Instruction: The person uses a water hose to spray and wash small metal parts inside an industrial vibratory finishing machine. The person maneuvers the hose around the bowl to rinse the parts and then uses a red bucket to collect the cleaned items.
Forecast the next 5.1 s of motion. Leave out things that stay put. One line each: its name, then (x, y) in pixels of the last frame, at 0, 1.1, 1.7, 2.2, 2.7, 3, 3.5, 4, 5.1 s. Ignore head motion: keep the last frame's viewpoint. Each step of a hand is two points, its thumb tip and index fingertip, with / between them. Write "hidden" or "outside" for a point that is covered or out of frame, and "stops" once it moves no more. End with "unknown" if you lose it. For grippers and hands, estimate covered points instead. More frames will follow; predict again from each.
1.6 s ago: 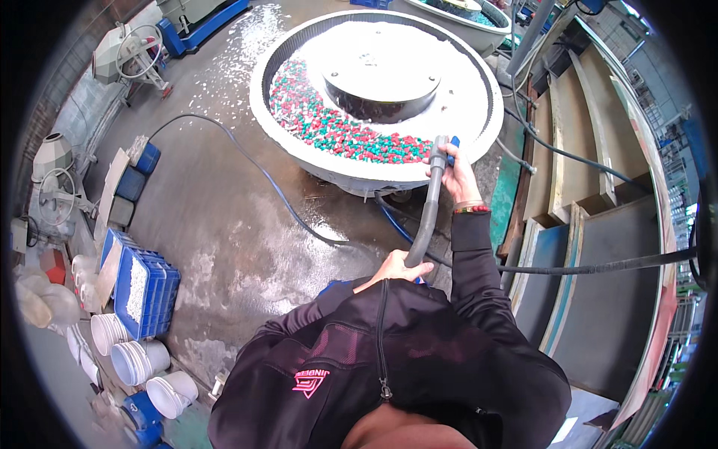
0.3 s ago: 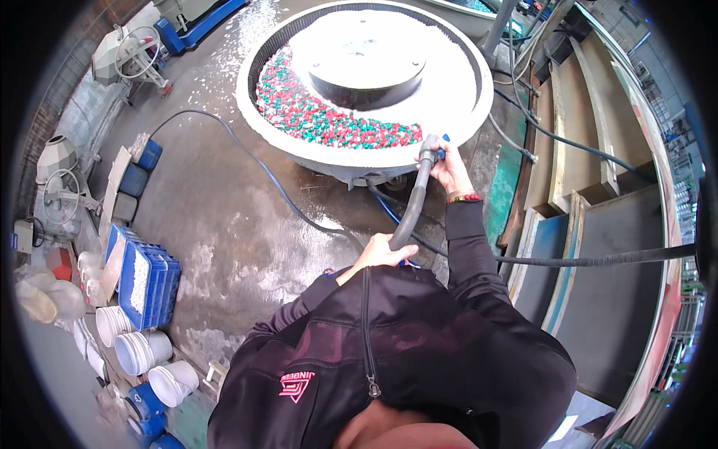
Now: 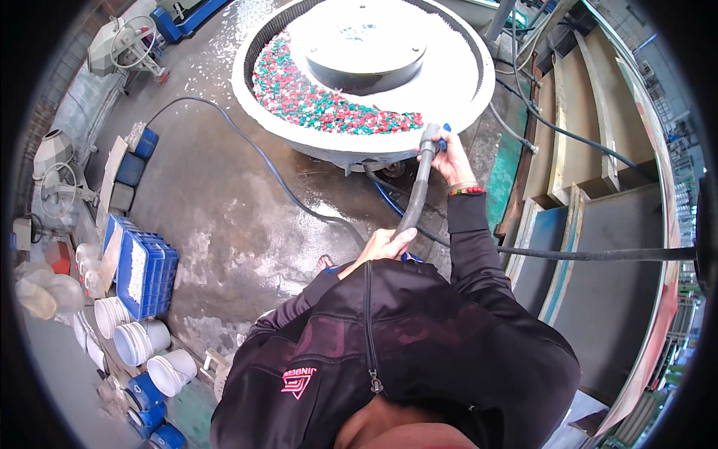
dark gray water hose with blue valve: (418, 195) (363, 174) (345, 166) (254, 148) (254, 147) (258, 151) (340, 169) (368, 167) (371, 160)
left hand: (412, 231)/(396, 253) (345, 192)/(345, 223) (328, 199)/(320, 210) (259, 176)/(260, 190) (247, 180)/(251, 185) (252, 181)/(255, 191) (311, 194)/(312, 204) (353, 203)/(342, 212) (356, 205)/(349, 211)
right hand: (436, 136)/(431, 132) (381, 118)/(380, 116) (370, 116)/(370, 115) (254, 83)/(254, 83) (263, 89)/(264, 90) (267, 94)/(267, 96) (370, 123)/(369, 125) (393, 112)/(389, 111) (395, 105)/(397, 100)

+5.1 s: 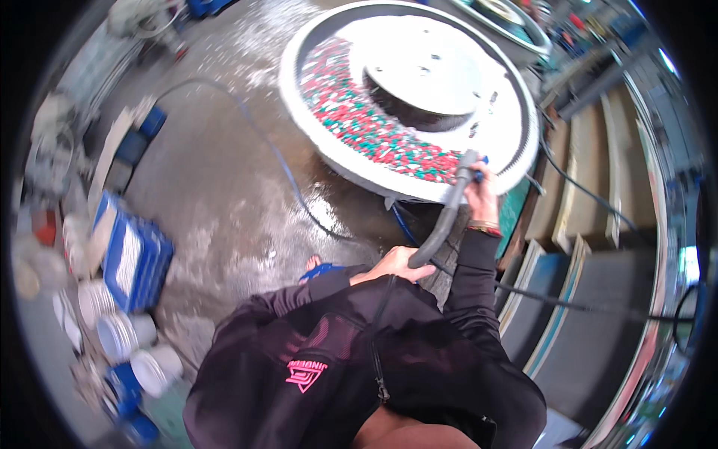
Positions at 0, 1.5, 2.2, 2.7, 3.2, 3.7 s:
dark gray water hose with blue valve: (447, 220) (399, 221) (369, 230) (391, 219) (389, 214) (398, 211)
left hand: (434, 267)/(423, 269) (348, 261)/(353, 239) (341, 274)/(343, 263) (365, 254)/(365, 245) (369, 261)/(373, 244) (371, 246)/(375, 233)
right hand: (474, 166)/(472, 157) (426, 139)/(439, 128) (433, 175)/(439, 164) (450, 156)/(451, 146) (433, 159)/(437, 145) (452, 165)/(457, 152)

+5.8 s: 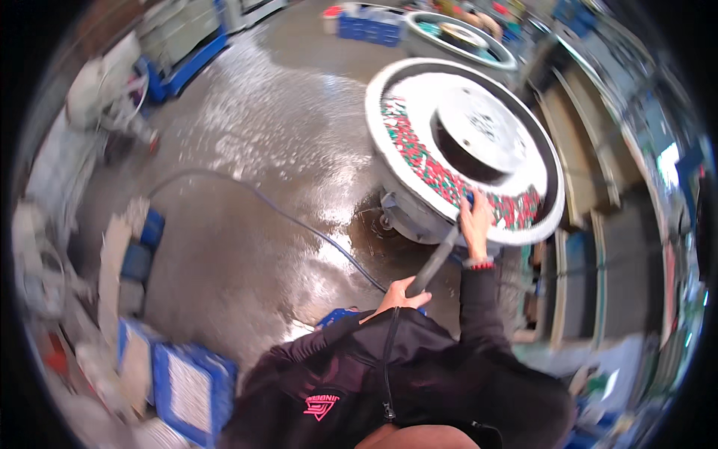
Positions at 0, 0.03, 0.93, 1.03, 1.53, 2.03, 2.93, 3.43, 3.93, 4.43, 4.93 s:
dark gray water hose with blue valve: (438, 258) (433, 254) (428, 241) (432, 242) (429, 245) (426, 245) (424, 241) (421, 246) (419, 249) (423, 251) (413, 237)
left hand: (428, 293)/(425, 289) (424, 291)/(420, 289) (416, 266)/(414, 280) (422, 271)/(416, 282) (424, 279)/(419, 279) (422, 277)/(415, 282) (408, 264)/(406, 281) (417, 276)/(413, 274) (418, 291)/(408, 294) (429, 300)/(419, 302) (419, 287)/(412, 290)
right hand: (462, 197)/(469, 186) (454, 195)/(463, 184) (449, 187)/(456, 177) (451, 188)/(458, 178) (449, 192)/(458, 180) (448, 193)/(458, 179) (444, 193)/(454, 179) (450, 190)/(462, 178) (447, 172)/(435, 178) (444, 172)/(438, 182) (430, 153)/(421, 164)

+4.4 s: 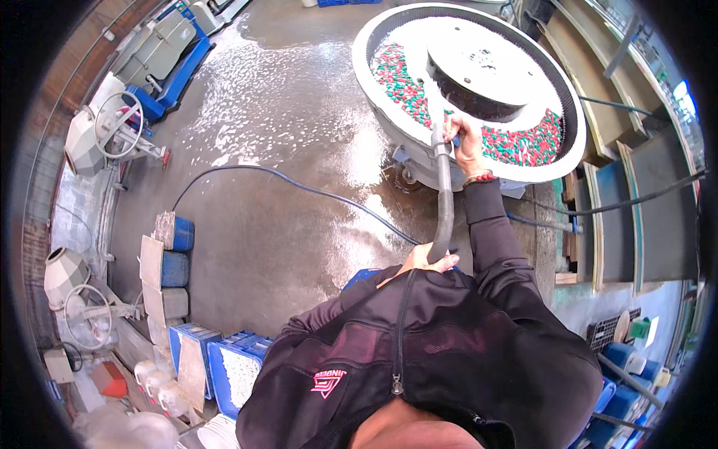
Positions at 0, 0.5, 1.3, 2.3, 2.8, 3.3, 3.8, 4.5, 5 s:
dark gray water hose with blue valve: (445, 205) (431, 192) (465, 204) (553, 207) (562, 210) (559, 201) (511, 183) (390, 135) (382, 123)
left hand: (456, 258)/(447, 261) (444, 245)/(438, 248) (473, 247)/(465, 248) (556, 249)/(545, 252) (567, 246)/(556, 250) (564, 242)/(555, 240) (527, 202)/(521, 213) (389, 163)/(384, 173) (377, 160)/(374, 168)
right hand: (457, 118)/(452, 130) (436, 100)/(429, 113) (482, 131)/(475, 142) (572, 151)/(566, 159) (578, 152)/(574, 160) (574, 141)/(569, 148) (508, 122)/(508, 131) (412, 74)/(409, 86) (401, 59)/(398, 72)

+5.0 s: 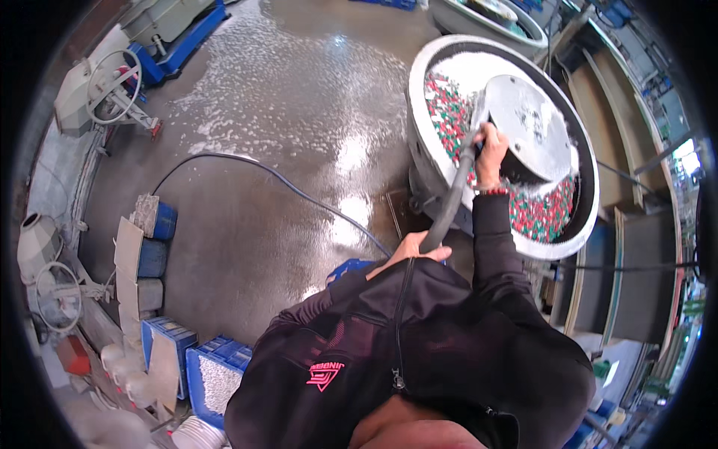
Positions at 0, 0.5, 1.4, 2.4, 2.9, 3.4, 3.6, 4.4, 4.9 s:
dark gray water hose with blue valve: (453, 200) (440, 203) (431, 201) (437, 199) (432, 191) (433, 188) (432, 186) (420, 184) (423, 183)
left hand: (449, 250)/(439, 252) (441, 247)/(431, 249) (428, 249)/(417, 253) (425, 244)/(416, 252) (418, 232)/(409, 243) (418, 229)/(414, 244) (420, 218)/(418, 237) (408, 213)/(405, 232) (409, 213)/(400, 232)
right hand: (483, 125)/(475, 137) (471, 127)/(464, 134) (467, 134)/(457, 144) (467, 136)/(458, 147) (462, 130)/(453, 139) (462, 120)/(454, 131) (456, 126)/(450, 137) (452, 119)/(443, 127) (456, 123)/(447, 132)

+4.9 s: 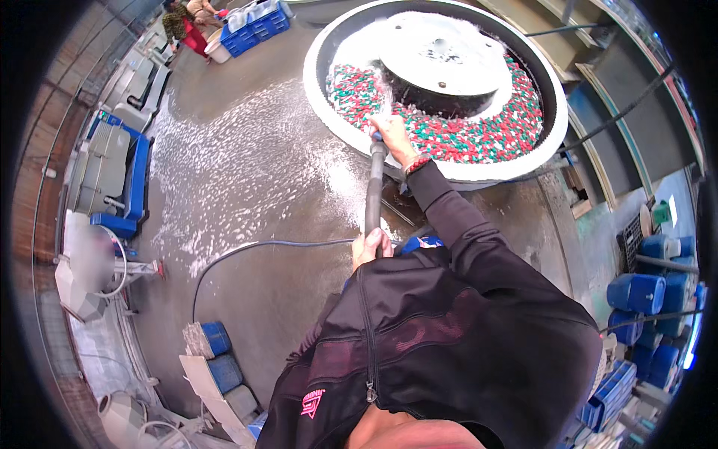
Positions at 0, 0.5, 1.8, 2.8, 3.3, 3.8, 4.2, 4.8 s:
dark gray water hose with blue valve: (375, 192) (464, 193) (514, 165) (333, 151) (321, 128) (309, 65) (267, 45) (247, 33)
left hand: (375, 229)/(381, 247) (458, 222)/(452, 236) (513, 195)/(509, 210) (266, 163)/(273, 183) (267, 123)/(264, 132) (273, 48)/(265, 60) (278, 6)/(272, 15) outside/(246, 1)
right hand: (369, 118)/(368, 130) (483, 145)/(481, 139) (528, 144)/(533, 131) (399, 247)/(399, 228) (369, 242)/(380, 240) (317, 172)/(325, 177) (263, 132)/(271, 142) (234, 107)/(244, 115)

